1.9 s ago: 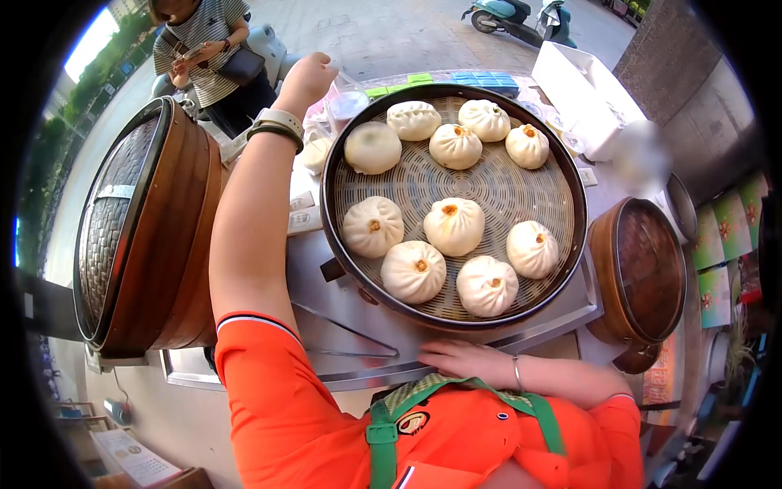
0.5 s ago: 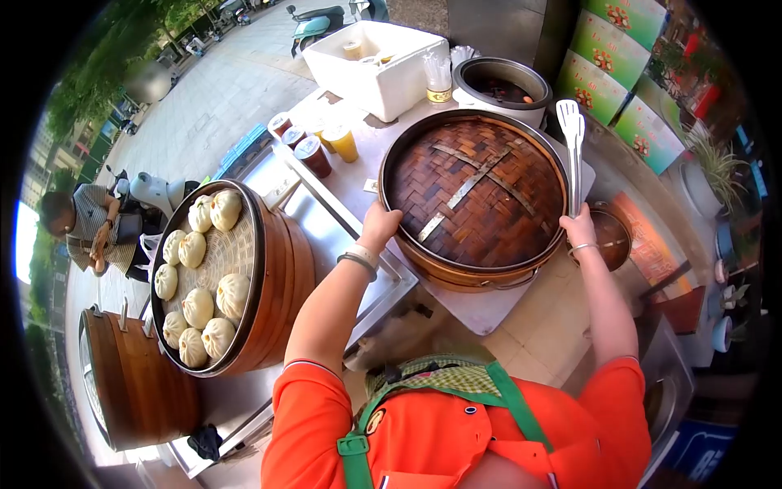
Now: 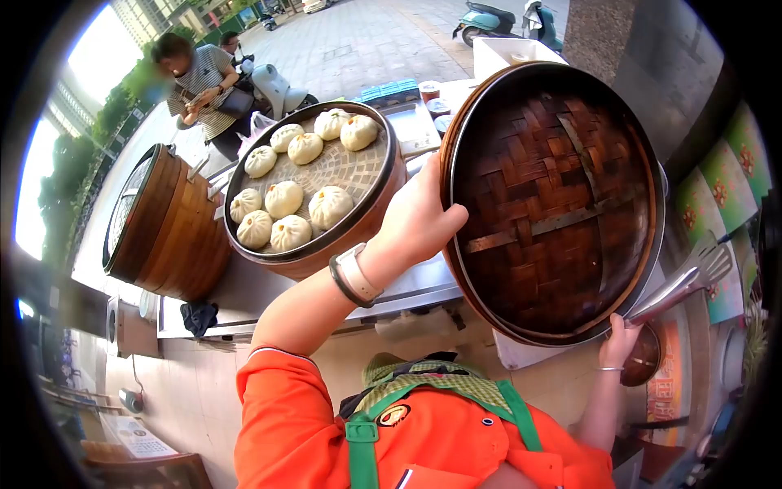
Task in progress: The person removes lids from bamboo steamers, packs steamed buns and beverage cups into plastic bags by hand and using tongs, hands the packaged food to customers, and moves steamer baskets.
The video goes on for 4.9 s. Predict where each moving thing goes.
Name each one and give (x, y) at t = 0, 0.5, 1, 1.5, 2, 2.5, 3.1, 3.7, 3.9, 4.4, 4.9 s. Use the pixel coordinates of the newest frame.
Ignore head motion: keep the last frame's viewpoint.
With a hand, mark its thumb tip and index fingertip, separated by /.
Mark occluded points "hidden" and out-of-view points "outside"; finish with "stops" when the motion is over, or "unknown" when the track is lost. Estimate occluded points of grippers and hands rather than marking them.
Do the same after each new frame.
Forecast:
bamboo steamer basket with woven lid: (552, 205) (193, 178) (122, 203) (129, 205) (122, 179) stops
metal tongs: (678, 284) (361, 44) (118, 102) (123, 122) (235, 133) (550, 259) (529, 239) (529, 239) (543, 221) (550, 209) (446, 137)
pleated white steamed bun: hidden hidden hidden hidden hidden (524, 208) (524, 208) (524, 208) (524, 208) (540, 196) (427, 121)
left hand: (452, 205)/(445, 160) (103, 295)/(88, 265) (76, 274)/(80, 268) (80, 260)/(80, 251) (105, 211)/(97, 202) (111, 195)/(95, 201) (114, 199)/(96, 202) (107, 199)/(92, 203) (108, 199)/(93, 203) (106, 201)/(91, 204) (111, 199)/(96, 200)
right hand: (615, 316)/(634, 299) (346, 121)/(359, 93) (133, 133)/(135, 130) (122, 149)/(136, 145) (230, 132)/(252, 112) (555, 302)/(581, 294) (546, 269)/(560, 260) (551, 276)/(568, 259) (554, 259)/(574, 243) (557, 236)/(569, 242) (477, 181)/(484, 179)

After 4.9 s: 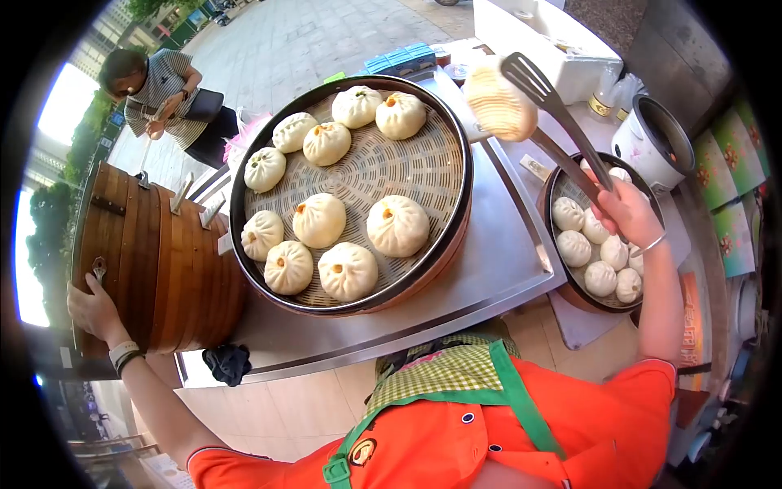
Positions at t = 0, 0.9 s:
metal tongs: (562, 134) (345, 164)
pleated white steamed bun: (501, 100) (309, 160)
right hand: (600, 192)/(582, 178) (393, 193)/(411, 174)

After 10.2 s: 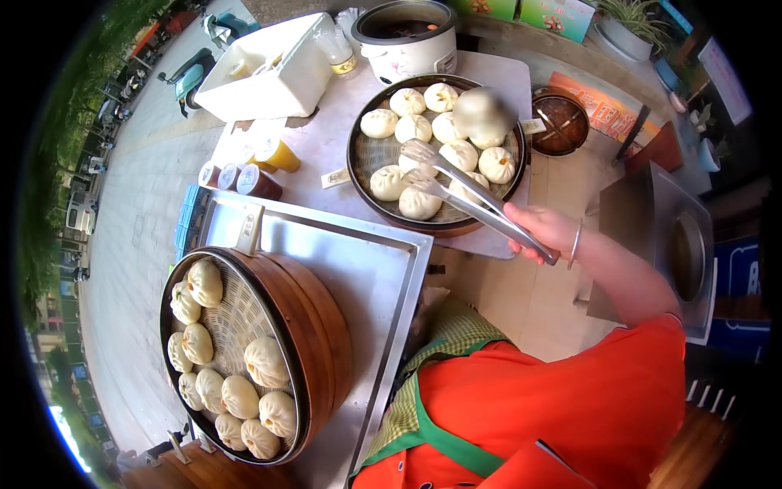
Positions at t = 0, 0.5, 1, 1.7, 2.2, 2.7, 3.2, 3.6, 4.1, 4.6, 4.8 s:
metal tongs: hidden hidden hidden (453, 121) (462, 115) (471, 124) (476, 123) (460, 119) (457, 126) (414, 93) (273, 153)
pleated white steamed bun: (415, 165) (415, 165) (415, 165) (415, 165) (415, 165) (428, 152) (430, 153) (432, 156) (428, 146) (362, 105) (216, 193)

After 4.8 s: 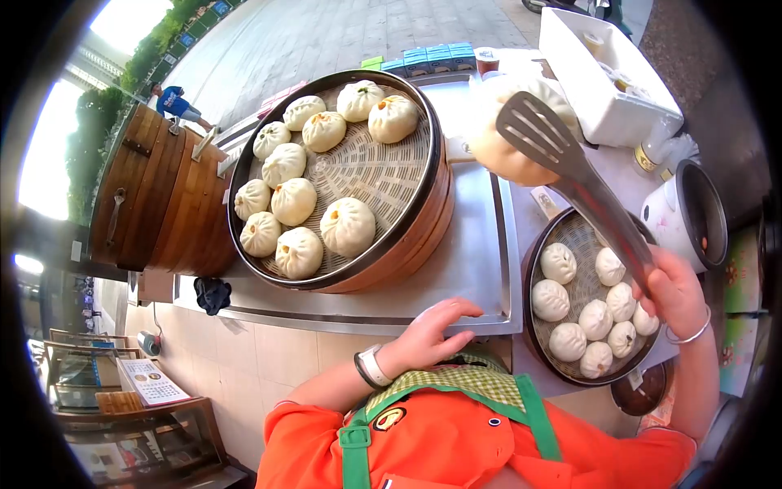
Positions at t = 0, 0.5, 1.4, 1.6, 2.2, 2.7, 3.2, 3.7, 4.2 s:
metal tongs: (580, 183) (370, 194) (609, 309) (614, 308) (627, 332) (597, 328) (599, 321) (608, 302) (600, 317)
pleated white steamed bun: (519, 128) (287, 184) (331, 181) (339, 180) (337, 174) stops
left hand: (470, 335)/(479, 312) (321, 339)/(326, 324) (367, 181)/(383, 155) (358, 170)/(361, 161) (354, 147)/(353, 131) (281, 285)/(294, 254) (286, 307)/(298, 279) (301, 314)/(313, 285) (309, 314)/(320, 287)
right hand: (656, 272)/(627, 256) (405, 206)/(422, 253) (638, 378)/(604, 361) (641, 376)/(609, 358) (613, 377)/(598, 357) (589, 340)/(573, 345) (590, 332)/(575, 338) (601, 307)/(589, 312) (593, 329)/(579, 335)

